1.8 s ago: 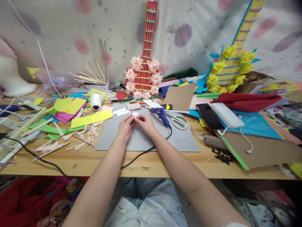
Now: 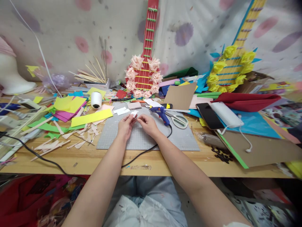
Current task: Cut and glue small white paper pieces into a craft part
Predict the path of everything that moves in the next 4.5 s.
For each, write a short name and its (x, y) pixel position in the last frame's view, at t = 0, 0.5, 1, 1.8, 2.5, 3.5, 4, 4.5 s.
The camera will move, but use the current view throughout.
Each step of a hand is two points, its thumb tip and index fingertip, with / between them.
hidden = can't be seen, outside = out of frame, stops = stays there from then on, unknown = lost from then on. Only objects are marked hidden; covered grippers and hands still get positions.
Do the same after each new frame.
small white paper piece: (134, 114) (136, 114) (139, 116) (142, 114) (142, 114) (143, 113) (142, 113) (140, 108)
left hand: (134, 115)/(134, 114) (134, 115)/(134, 114) (137, 116)/(137, 115) (140, 115)/(139, 116) (143, 114)/(138, 118) (143, 115)/(141, 116) (144, 114)/(140, 118) (140, 109)/(137, 112)
right hand: (138, 119)/(137, 122) (138, 121)/(136, 123) (141, 113)/(144, 112) (144, 112)/(149, 108) (143, 112)/(148, 109) (145, 111)/(150, 107) (144, 111)/(149, 107) (140, 113)/(146, 107)

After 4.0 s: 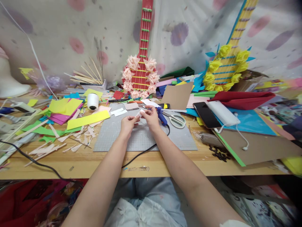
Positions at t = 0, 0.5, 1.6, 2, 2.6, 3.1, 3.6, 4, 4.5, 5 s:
small white paper piece: (139, 114) (137, 108) (139, 111) (139, 112) (139, 113) (134, 114) (135, 114) (137, 113) stops
left hand: (141, 115)/(137, 119) (138, 110)/(134, 113) (137, 115)/(137, 114) (138, 114)/(138, 115) (139, 115)/(136, 117) (135, 115)/(131, 118) (136, 115)/(133, 117) stops
right hand: (141, 112)/(146, 107) (137, 114)/(143, 108) (138, 113)/(143, 108) (140, 112)/(145, 107) (139, 113)/(144, 108) (135, 118)/(140, 110) (135, 118)/(140, 110) (135, 117)/(142, 110) (139, 113)/(145, 107) (138, 115)/(144, 108)

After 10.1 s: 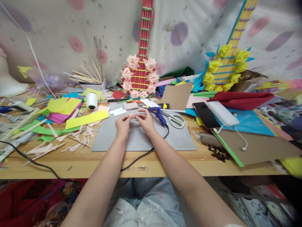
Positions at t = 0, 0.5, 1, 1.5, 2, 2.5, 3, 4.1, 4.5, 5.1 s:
small white paper piece: (133, 116) (126, 113) (129, 115) (129, 116) (129, 116) (129, 116) (130, 116) (130, 116) (129, 115) (128, 114)
blue hot glue gun: (157, 112) (157, 112) (158, 108) (149, 117) (149, 117) (150, 116) (149, 116) (149, 115) (149, 116) (155, 111)
left hand: (133, 115)/(133, 115) (126, 112)/(126, 113) (129, 114)/(128, 114) (129, 114)/(129, 115) (130, 114)/(129, 116) (130, 114)/(129, 115) (131, 115)/(130, 116) (131, 115)/(130, 116) (130, 114)/(129, 115) (128, 113)/(127, 113)
right hand: (135, 116)/(138, 112) (157, 123)/(163, 127) (153, 113)/(154, 115) (145, 121)/(146, 121) (145, 121)/(145, 120) (146, 120)/(147, 120) (145, 121)/(146, 120) (146, 120)/(146, 120) (145, 121)/(145, 119) (151, 114)/(157, 115)

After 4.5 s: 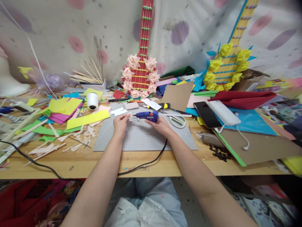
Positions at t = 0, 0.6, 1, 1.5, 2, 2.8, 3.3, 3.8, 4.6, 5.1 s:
blue hot glue gun: (150, 116) (156, 111) stops
right hand: (146, 121)/(146, 119) (152, 114)/(158, 115) (150, 122)/(157, 125) (135, 111)/(133, 113) (137, 115)/(136, 117) (134, 120)/(132, 121) stops

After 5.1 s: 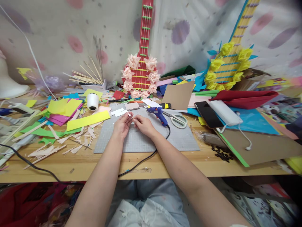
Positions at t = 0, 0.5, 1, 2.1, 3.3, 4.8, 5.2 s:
small white paper piece: (130, 115) (130, 115) (130, 115) (130, 117) (124, 112) (131, 116) (134, 113)
left hand: (128, 113)/(129, 113) (128, 113)/(130, 112) (128, 113)/(130, 113) (130, 112)/(126, 115) (125, 112)/(120, 114) (133, 115)/(133, 118) (132, 114)/(134, 115)

